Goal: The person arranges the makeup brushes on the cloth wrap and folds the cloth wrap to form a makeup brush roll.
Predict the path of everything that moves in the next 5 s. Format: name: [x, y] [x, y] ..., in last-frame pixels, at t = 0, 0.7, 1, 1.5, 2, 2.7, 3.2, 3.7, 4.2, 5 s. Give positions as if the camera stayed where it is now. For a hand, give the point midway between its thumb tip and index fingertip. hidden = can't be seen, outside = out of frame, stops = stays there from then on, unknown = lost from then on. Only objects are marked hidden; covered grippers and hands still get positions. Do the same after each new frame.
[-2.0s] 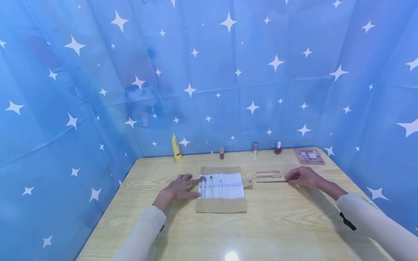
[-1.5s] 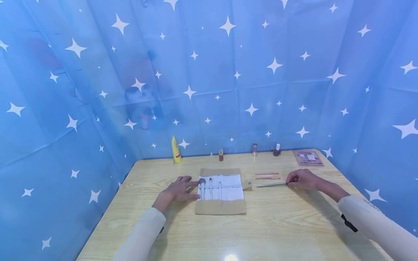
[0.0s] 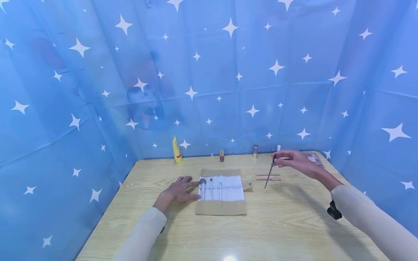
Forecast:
dark green makeup pencil: [270, 173] [256, 167] [248, 166] [236, 166] [228, 168] [226, 171] [226, 177] [227, 182] [227, 187] [227, 190]
right hand: [280, 159] [261, 154] [252, 153] [242, 152] [233, 154] [232, 158] [231, 163] [232, 168] [231, 175] [234, 181]

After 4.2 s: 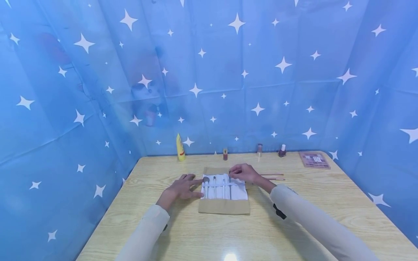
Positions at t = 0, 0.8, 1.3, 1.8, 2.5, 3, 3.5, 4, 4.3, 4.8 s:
right hand: [235, 174] [238, 180] [244, 178] [258, 173] [277, 173] [287, 179] [288, 181] [290, 175] [287, 168] [282, 162]

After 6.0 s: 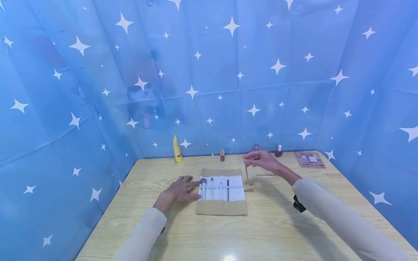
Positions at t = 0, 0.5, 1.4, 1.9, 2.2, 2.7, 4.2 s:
peach-pink makeup brush: [246, 169] [237, 171] [233, 177] [233, 180] [234, 183] [234, 188] [234, 191]
right hand: [250, 160] [241, 160] [238, 166] [238, 170] [238, 174] [240, 180] [247, 181]

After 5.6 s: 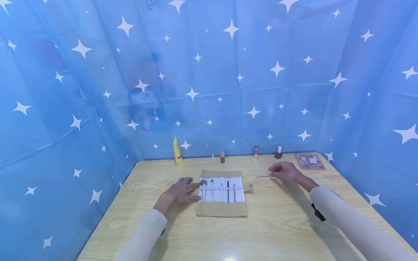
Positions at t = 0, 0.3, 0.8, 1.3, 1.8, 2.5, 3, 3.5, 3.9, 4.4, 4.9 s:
slim pink makeup brush: [265, 177] [265, 177] [268, 176] [268, 177] [266, 174] [261, 173] [259, 170] [253, 169] [248, 168] [242, 171] [239, 175]
right hand: [276, 173] [278, 174] [280, 178] [280, 178] [276, 173] [269, 166] [265, 162] [259, 160] [253, 160] [247, 162] [243, 166]

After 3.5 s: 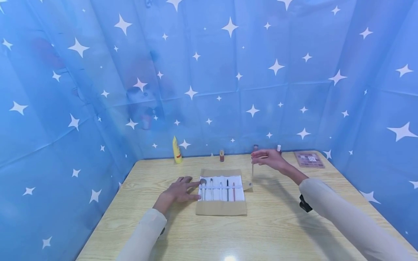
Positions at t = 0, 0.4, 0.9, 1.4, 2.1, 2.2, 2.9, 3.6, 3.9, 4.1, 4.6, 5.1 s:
slim pink makeup brush: [252, 167] [247, 167] [242, 169] [238, 174] [237, 177] [237, 178] [238, 187] [238, 191] stops
right hand: [258, 158] [252, 159] [246, 161] [242, 165] [242, 169] [242, 170] [243, 178] [245, 182] [243, 182] [243, 183] [245, 183] [249, 181]

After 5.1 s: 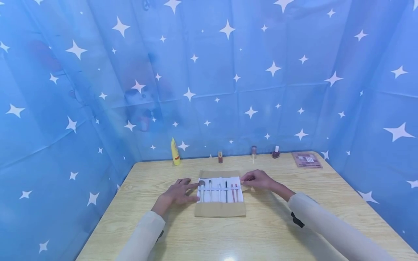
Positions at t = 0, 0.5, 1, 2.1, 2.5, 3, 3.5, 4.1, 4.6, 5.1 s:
tan cloth brush wrap with white lining: [220, 194] [222, 192] [220, 192] [229, 194] [229, 194] [229, 193] [228, 196] stops
peach-pink makeup brush: [233, 193] [234, 189] [232, 184] [230, 182] [230, 182] [231, 186] [230, 189] [230, 190] hidden hidden
slim pink makeup brush: [236, 193] [237, 188] [235, 182] [230, 179] [230, 179] [230, 183] [230, 186] [230, 188] hidden hidden
left hand: [204, 192] [205, 193] [210, 196] [214, 215] [212, 211] [212, 201] [211, 202] [219, 211] [217, 200] [216, 194]
right hand: [248, 183] [244, 184] [246, 197] [250, 193] [252, 209] [255, 201] [250, 197] [251, 206] [249, 196] [248, 190]

